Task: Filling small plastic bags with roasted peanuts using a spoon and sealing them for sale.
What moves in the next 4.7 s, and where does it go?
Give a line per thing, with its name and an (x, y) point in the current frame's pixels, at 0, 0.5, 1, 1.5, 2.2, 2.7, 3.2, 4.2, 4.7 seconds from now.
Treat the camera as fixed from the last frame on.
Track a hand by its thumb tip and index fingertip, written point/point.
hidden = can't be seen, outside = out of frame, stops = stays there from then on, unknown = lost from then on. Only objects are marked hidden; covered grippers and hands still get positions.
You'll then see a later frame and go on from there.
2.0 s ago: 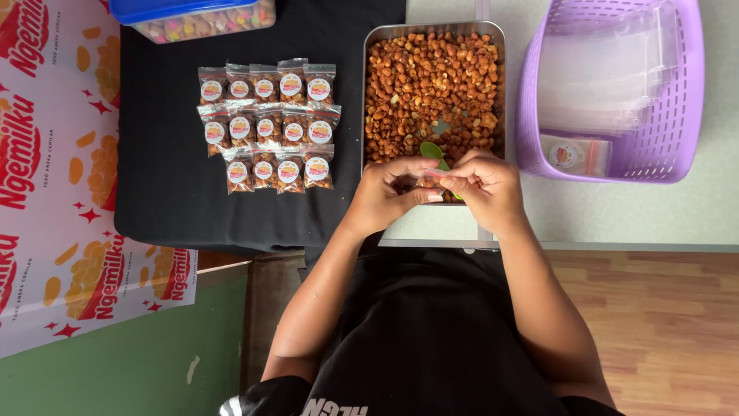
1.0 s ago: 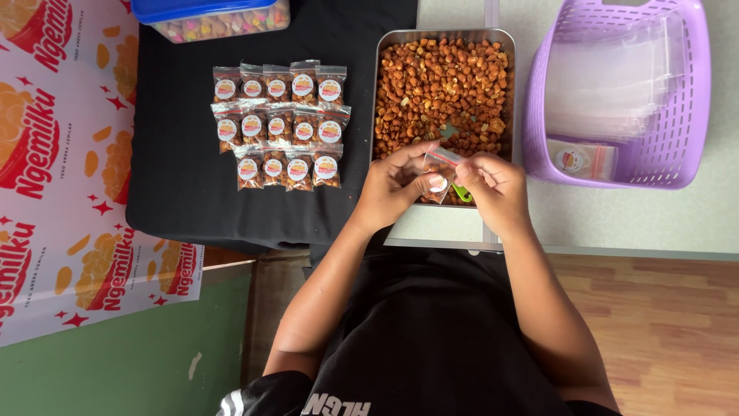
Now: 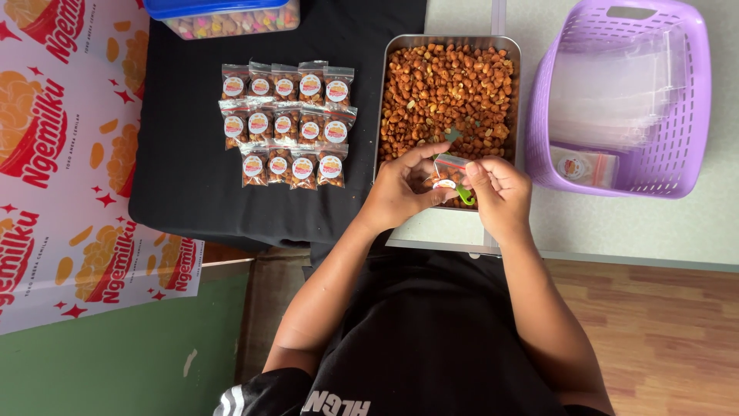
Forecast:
labeled zip bag of peanuts: (448, 177) (443, 169) (331, 155) (225, 166) (232, 165) (229, 166) (231, 157) (229, 164) (229, 164)
left hand: (453, 195)/(449, 146) (449, 184)/(442, 146) (334, 164)/(320, 146) (224, 166)/(204, 158) (232, 164)/(208, 159) (246, 164)/(210, 156) (261, 167)/(227, 157) (376, 215)/(356, 184) (416, 191)/(394, 151)

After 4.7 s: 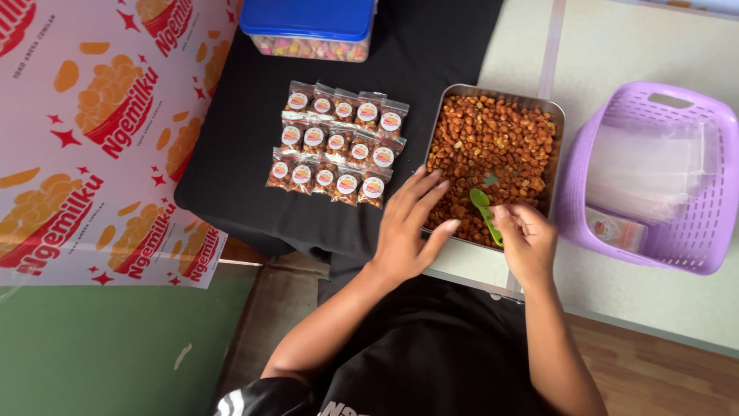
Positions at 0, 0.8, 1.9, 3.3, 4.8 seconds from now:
clear labeled zip bag: (614, 230) (614, 230) (616, 235) (513, 216) (502, 233)
left hand: (460, 222)/(449, 183) (484, 195)/(486, 165) (488, 202)/(479, 166) (473, 199)/(480, 180) (494, 220)/(483, 191)
right hand: (497, 207)/(492, 207) (491, 220)/(489, 215) (666, 239)/(676, 257) (546, 230)/(538, 232) (523, 229)/(523, 244)

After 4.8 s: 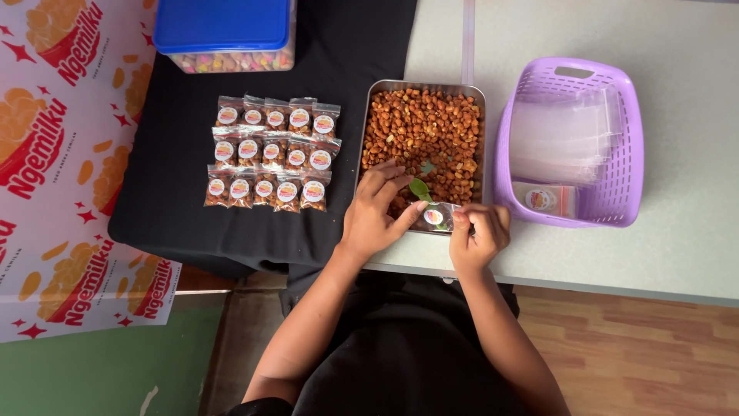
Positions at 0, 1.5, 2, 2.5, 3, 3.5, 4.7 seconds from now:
clear labeled zip bag: (438, 216) (410, 186) (412, 185) (417, 196) (414, 198) (418, 188) (408, 192)
left hand: (426, 204)/(411, 178) (428, 209)/(407, 193) (428, 215)/(416, 196) (421, 206)/(424, 203) (411, 200)/(412, 201) (411, 201)/(409, 202) (425, 219)/(419, 188)
right hand: (457, 209)/(462, 224) (428, 193)/(427, 202) (421, 200)/(422, 204) (421, 198)/(424, 204) (420, 202)/(427, 208) (431, 210)/(433, 212) (425, 196)/(422, 191)

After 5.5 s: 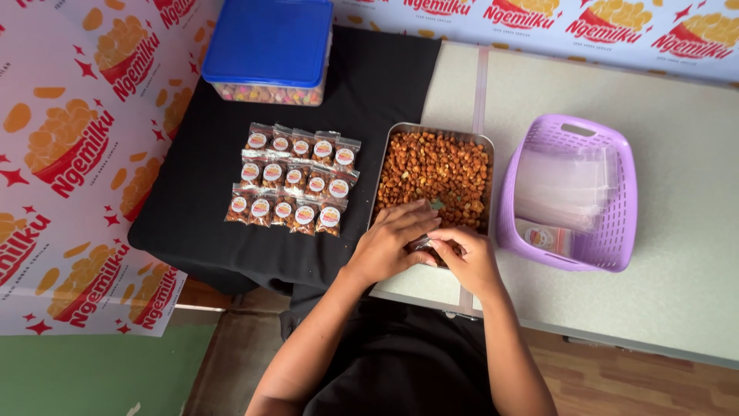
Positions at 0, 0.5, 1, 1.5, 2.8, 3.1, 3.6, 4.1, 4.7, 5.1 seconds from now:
clear labeled zip bag: (421, 242) (421, 236) (423, 216) (421, 211) (426, 241) stops
left hand: (436, 267)/(439, 221) (434, 249)/(435, 223) (419, 241)/(425, 231) (419, 237)/(416, 243) (435, 271)/(438, 221) (433, 267)/(438, 223) (433, 265)/(433, 224) (434, 266)/(434, 224) (433, 261)/(433, 228) (435, 259)/(435, 226)

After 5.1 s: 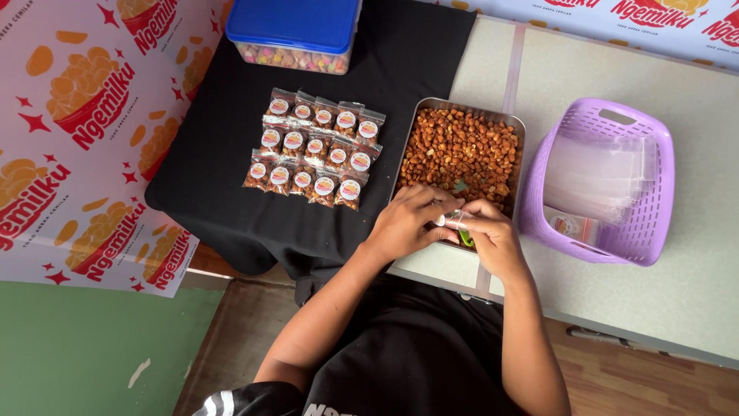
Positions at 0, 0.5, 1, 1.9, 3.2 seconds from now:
clear labeled zip bag: (449, 220) (452, 215) (453, 215) (446, 218) (437, 203)
left hand: (458, 239)/(460, 205) (456, 233)/(456, 194) (457, 231)/(457, 197) (459, 239)/(462, 203) (451, 224)/(446, 184)
right hand: (463, 217)/(448, 218) (473, 221)/(454, 214) (474, 220)/(454, 211) (461, 221)/(456, 218) (495, 326)/(521, 357)

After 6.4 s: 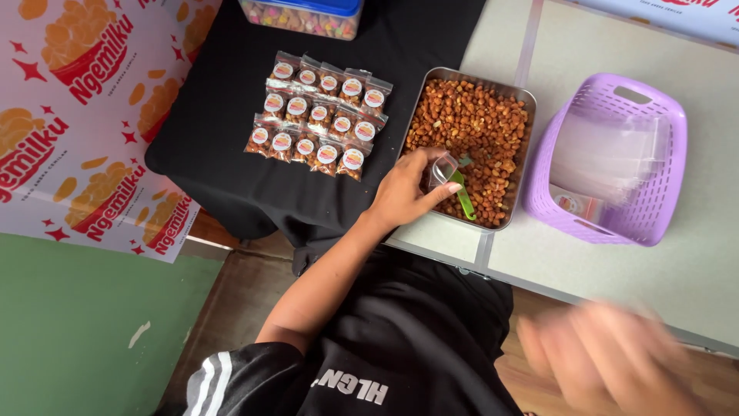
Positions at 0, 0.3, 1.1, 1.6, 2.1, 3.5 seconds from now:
green plastic spoon: (462, 194) (462, 194) (470, 183) (463, 158) (463, 162) (480, 166)
clear labeled zip bag: (440, 172) (434, 165) (430, 159) (429, 157) (430, 159) (435, 165)
left hand: (454, 187)/(441, 159) (449, 186)/(438, 147) (439, 174)/(431, 140) (437, 171)/(430, 137) (441, 176)/(434, 138) (453, 183)/(441, 148)
right hand: (522, 337)/(560, 331) (472, 202)/(486, 205) (479, 191)/(487, 194) (484, 157)/(477, 155) (490, 158)/(482, 158) (514, 171)/(507, 167)

